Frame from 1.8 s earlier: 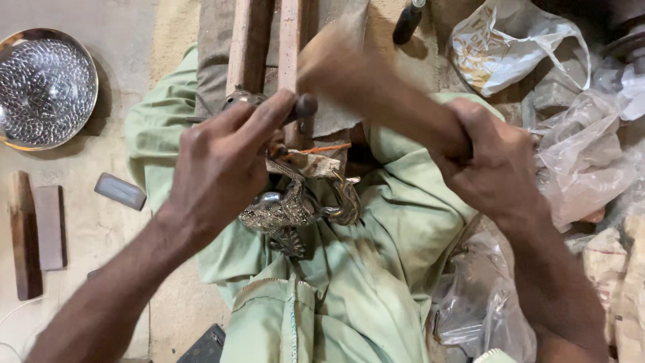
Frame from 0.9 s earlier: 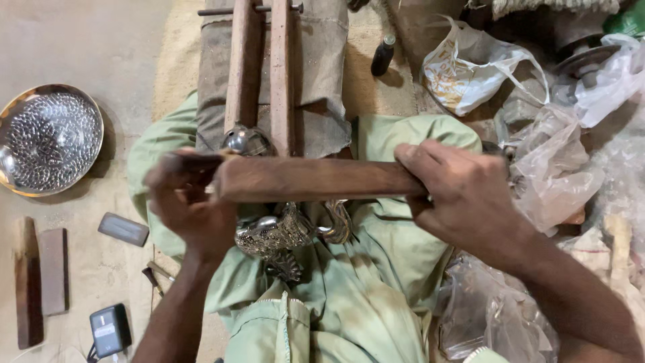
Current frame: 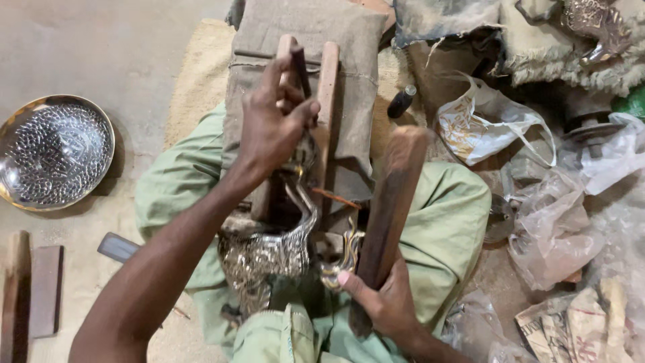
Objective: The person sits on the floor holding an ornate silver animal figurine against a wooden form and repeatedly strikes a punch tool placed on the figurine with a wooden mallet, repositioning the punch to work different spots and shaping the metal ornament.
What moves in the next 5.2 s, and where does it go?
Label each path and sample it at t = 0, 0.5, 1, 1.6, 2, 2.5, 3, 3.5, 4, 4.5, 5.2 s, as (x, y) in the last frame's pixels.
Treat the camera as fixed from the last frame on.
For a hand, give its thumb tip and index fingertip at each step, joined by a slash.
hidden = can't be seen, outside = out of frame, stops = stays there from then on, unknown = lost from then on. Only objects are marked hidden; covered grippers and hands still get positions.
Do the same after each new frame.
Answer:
wooden mallet stick: (388, 224) (383, 238) (406, 218) (434, 217) (444, 175) (378, 180) (389, 181) (407, 177) (383, 220) (405, 216) (450, 151)
dark-handled punch: (301, 76) (298, 105) (335, 161) (351, 180) (344, 170) (315, 160) (280, 149) (331, 168) (348, 192) (346, 184) (331, 163)
ornate silver horse figurine: (267, 252) (261, 261) stops
two-pronged wooden clamp: (307, 151) (307, 149) (300, 127) stops
left hand: (311, 107)/(296, 66) (305, 129)/(296, 89) (314, 168)/(340, 146) (323, 174)/(362, 167) (306, 167)/(347, 161) (272, 192)/(286, 162) (294, 180)/(295, 149) (298, 178)/(338, 154) (304, 178)/(354, 180) (305, 184)/(364, 172) (290, 170)/(337, 151)
right hand: (342, 274)/(361, 242) (354, 282)/(364, 256) (377, 260)/(399, 234) (385, 251)/(409, 234) (402, 224)/(429, 201) (444, 201)/(448, 170) (433, 226)/(452, 191) (406, 224)/(434, 197) (367, 251)/(396, 235) (375, 242)/(403, 229) (423, 192)/(453, 169)

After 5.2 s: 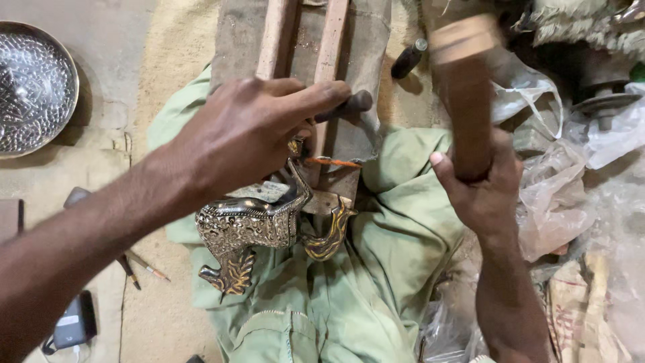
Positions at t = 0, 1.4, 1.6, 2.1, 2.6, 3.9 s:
wooden mallet stick: (470, 106) (436, 127) (430, 150) (471, 215) (425, 191) outside
dark-handled punch: (338, 109) (336, 106) (343, 116) (346, 153) (351, 157) (282, 84)
left hand: (289, 115)/(347, 94) (283, 114)/(344, 88) (294, 112)/(356, 99) (318, 134)/(360, 138) (326, 139)/(346, 144) (256, 123)/(274, 64)
right hand: (434, 152)/(471, 127) (441, 172)/(475, 137) (428, 189)/(464, 161) (405, 210)/(427, 204) (401, 202)/(439, 189) (496, 78)/outside

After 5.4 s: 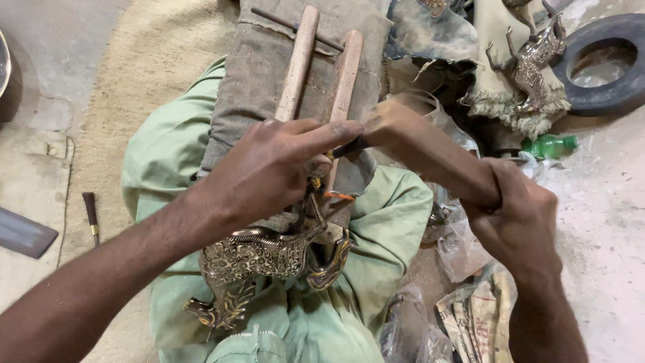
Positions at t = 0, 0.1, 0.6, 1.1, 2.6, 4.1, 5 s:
wooden mallet stick: (438, 156) (513, 162) (442, 210) hidden (518, 56) (451, 147) (462, 166)
dark-handled punch: (348, 149) (362, 150) (372, 180) (367, 208) (317, 123) (347, 142) (348, 154)
left hand: (308, 150)/(362, 134) (318, 146)/(370, 137) (339, 175)/(378, 171) (334, 182)/(369, 192) (295, 145)/(320, 104) (312, 149)/(358, 130) (312, 152)/(369, 149)
right hand: (460, 191)/(479, 171) (459, 194)/(480, 181) (418, 232)/(454, 215) (411, 232)/(413, 232) (495, 127)/(521, 74) (470, 188)/(515, 134) (460, 203)/(498, 173)

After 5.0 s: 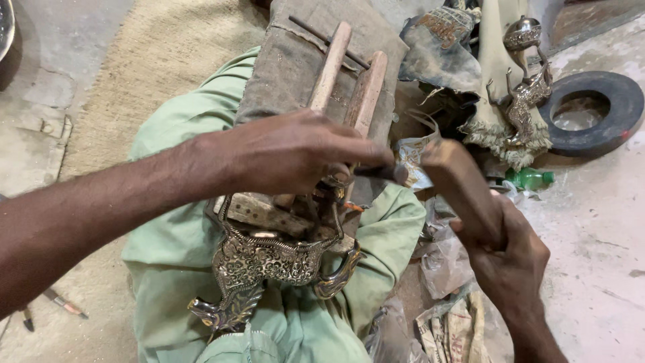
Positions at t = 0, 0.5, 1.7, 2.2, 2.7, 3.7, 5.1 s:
wooden mallet stick: (466, 194) (516, 191) (432, 51) (464, 95) (472, 131) (592, 151) (403, 63)
dark-handled punch: (378, 172) (378, 172) (311, 124) (345, 129) (351, 143) (359, 159) (294, 119)
left hand: (341, 167)/(400, 171) (339, 156)/(401, 161) (321, 155)/(310, 108) (316, 150)/(348, 111) (330, 149)/(368, 130) (328, 164)/(375, 148) (308, 155)/(302, 115)
right hand: (460, 227)/(499, 204) (492, 209)/(541, 189) (509, 115)/(491, 47) (511, 146)/(521, 82) (519, 175)/(540, 127) (511, 169)/(530, 132) (489, 79)/(458, 35)

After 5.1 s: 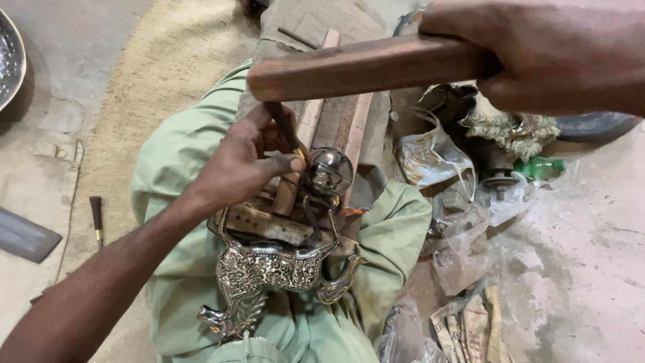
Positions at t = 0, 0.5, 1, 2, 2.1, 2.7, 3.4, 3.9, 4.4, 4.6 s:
wooden mallet stick: (388, 66) (423, 87) (384, 164) (423, 187) (539, 175) (417, 192) (442, 184) (397, 122) (370, 153) (373, 146)
dark-handled punch: (285, 129) (271, 114) hidden hidden (349, 187) (339, 179) (325, 168) (331, 173) (327, 179) (325, 181)
left hand: (301, 163)/(293, 125) (299, 156)/(291, 109) (328, 193)/(351, 173) (311, 201)/(357, 173) (314, 201)/(358, 174) (315, 199)/(361, 173) (325, 182)/(345, 154) (319, 185)/(334, 163) (315, 188)/(330, 171) (315, 187)/(328, 167)
right hand: (475, 75)/(440, 33) (454, 152)/(479, 100) (440, 187)/(445, 162) (468, 191)/(476, 186) (460, 193)/(472, 189) (468, 200)/(476, 190) (463, 203)/(476, 189) (460, 144)/(464, 134) (452, 142)/(461, 140) (458, 137)/(460, 127)

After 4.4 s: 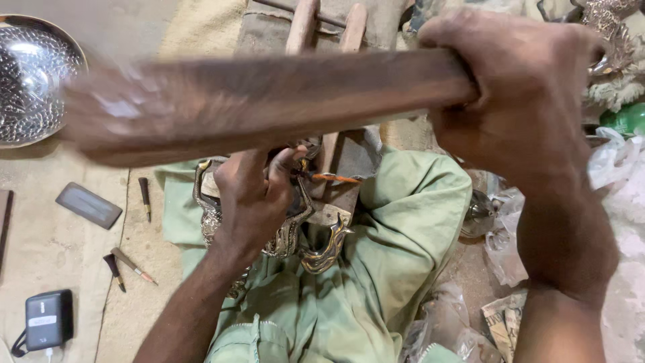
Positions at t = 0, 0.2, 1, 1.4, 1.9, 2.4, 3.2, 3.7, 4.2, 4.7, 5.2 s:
wooden mallet stick: (297, 99) (316, 94) (300, 124) (324, 142) (355, 129) (483, 7) (364, 69) (351, 42) (345, 33) (380, 97) (386, 112)
dark-handled punch: (288, 139) (288, 142) hidden hidden hidden (267, 119) (273, 131) (267, 123) (268, 125) (271, 131) (275, 138)
left hand: (283, 150)/(286, 129) (284, 150)/(284, 126) (275, 161)/(289, 141) (276, 160)/(286, 139) (267, 151)/(267, 123) (283, 138)/(269, 107) (281, 141)/(268, 111) (282, 143)/(268, 113) (283, 142)/(270, 118) (277, 144)/(268, 119) (269, 141)/(280, 120)
right hand: (401, 73)/(408, 69) (423, 69)/(419, 55) (413, 100)/(415, 82) (435, 113)/(434, 95) (457, 127)/(451, 101) (452, 52)/outside (481, 61)/outside (484, 64)/outside (503, 53)/(497, 22) (502, 98)/(501, 52) (499, 113)/(488, 65)

